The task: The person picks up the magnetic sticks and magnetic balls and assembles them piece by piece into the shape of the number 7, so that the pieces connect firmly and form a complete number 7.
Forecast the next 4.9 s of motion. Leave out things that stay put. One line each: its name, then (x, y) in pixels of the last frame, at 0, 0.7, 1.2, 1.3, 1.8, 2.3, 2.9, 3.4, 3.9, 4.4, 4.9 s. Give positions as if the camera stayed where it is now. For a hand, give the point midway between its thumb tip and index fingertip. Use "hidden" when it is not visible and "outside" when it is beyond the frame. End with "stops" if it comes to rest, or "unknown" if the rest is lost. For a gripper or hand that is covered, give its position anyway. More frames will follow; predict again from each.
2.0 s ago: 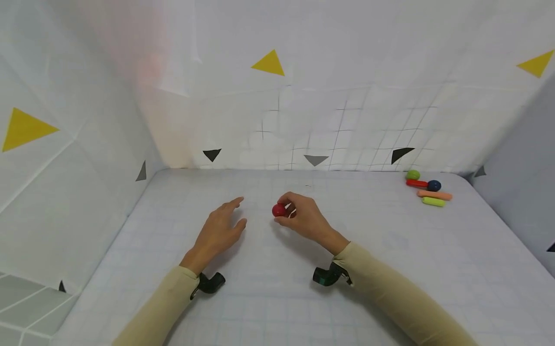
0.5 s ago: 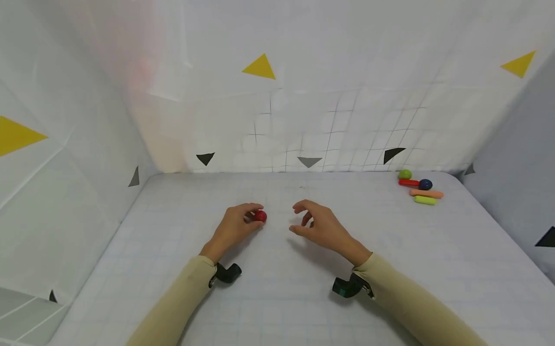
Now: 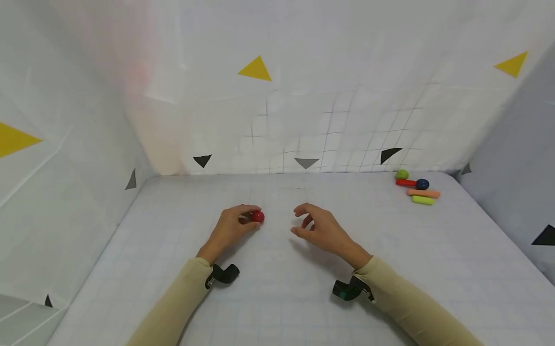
right hand: (299, 222) (306, 216) (319, 211) (320, 210) (328, 209) (332, 208) (338, 205) (360, 197) (385, 193) (400, 196) (409, 201)

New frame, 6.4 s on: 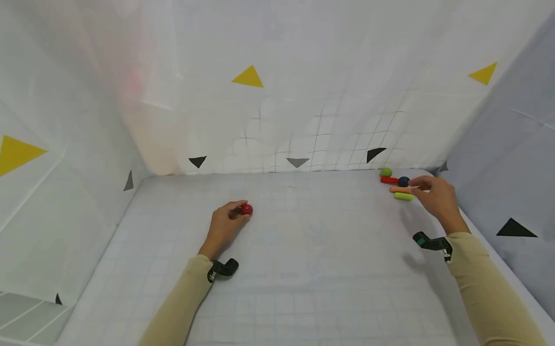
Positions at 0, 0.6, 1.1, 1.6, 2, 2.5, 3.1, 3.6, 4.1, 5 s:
yellow-green magnetic stick: (403, 196) (403, 196) (402, 197) (403, 200) (397, 200) (379, 196) (351, 193) (329, 192) (310, 193) (287, 200)
right hand: (416, 187) (413, 194) (411, 196) (407, 199) (402, 200) (385, 197) (355, 193) (333, 193) (315, 195) (291, 202)

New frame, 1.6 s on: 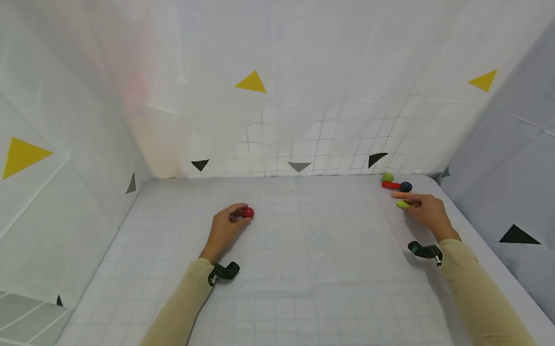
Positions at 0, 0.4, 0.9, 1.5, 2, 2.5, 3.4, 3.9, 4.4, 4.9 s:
yellow-green magnetic stick: (404, 205) (398, 205) (380, 200) (352, 197) (330, 196) (311, 197) (289, 203) (279, 206) (270, 209) (267, 210)
right hand: (409, 204) (403, 204) (387, 202) (357, 198) (334, 197) (316, 198) (293, 205) (283, 208) (274, 211) (272, 212)

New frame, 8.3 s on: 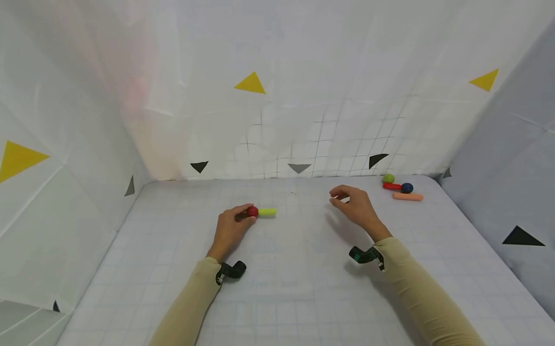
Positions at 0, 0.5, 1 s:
right hand: (336, 197) (352, 192) (374, 186)

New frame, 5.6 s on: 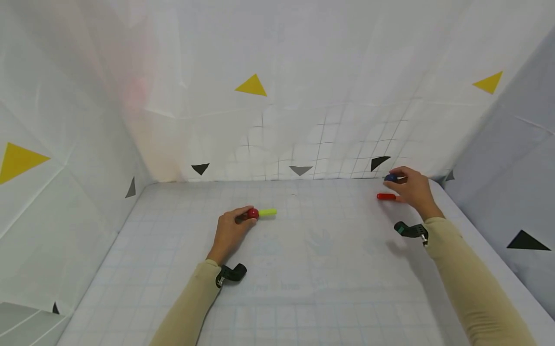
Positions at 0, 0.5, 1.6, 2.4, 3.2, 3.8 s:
dark blue magnetic ball: (390, 179) (383, 180) (363, 185) (346, 190) (333, 195) (323, 200)
right hand: (393, 178) (386, 180) (367, 184) (350, 190) (338, 197) (326, 201)

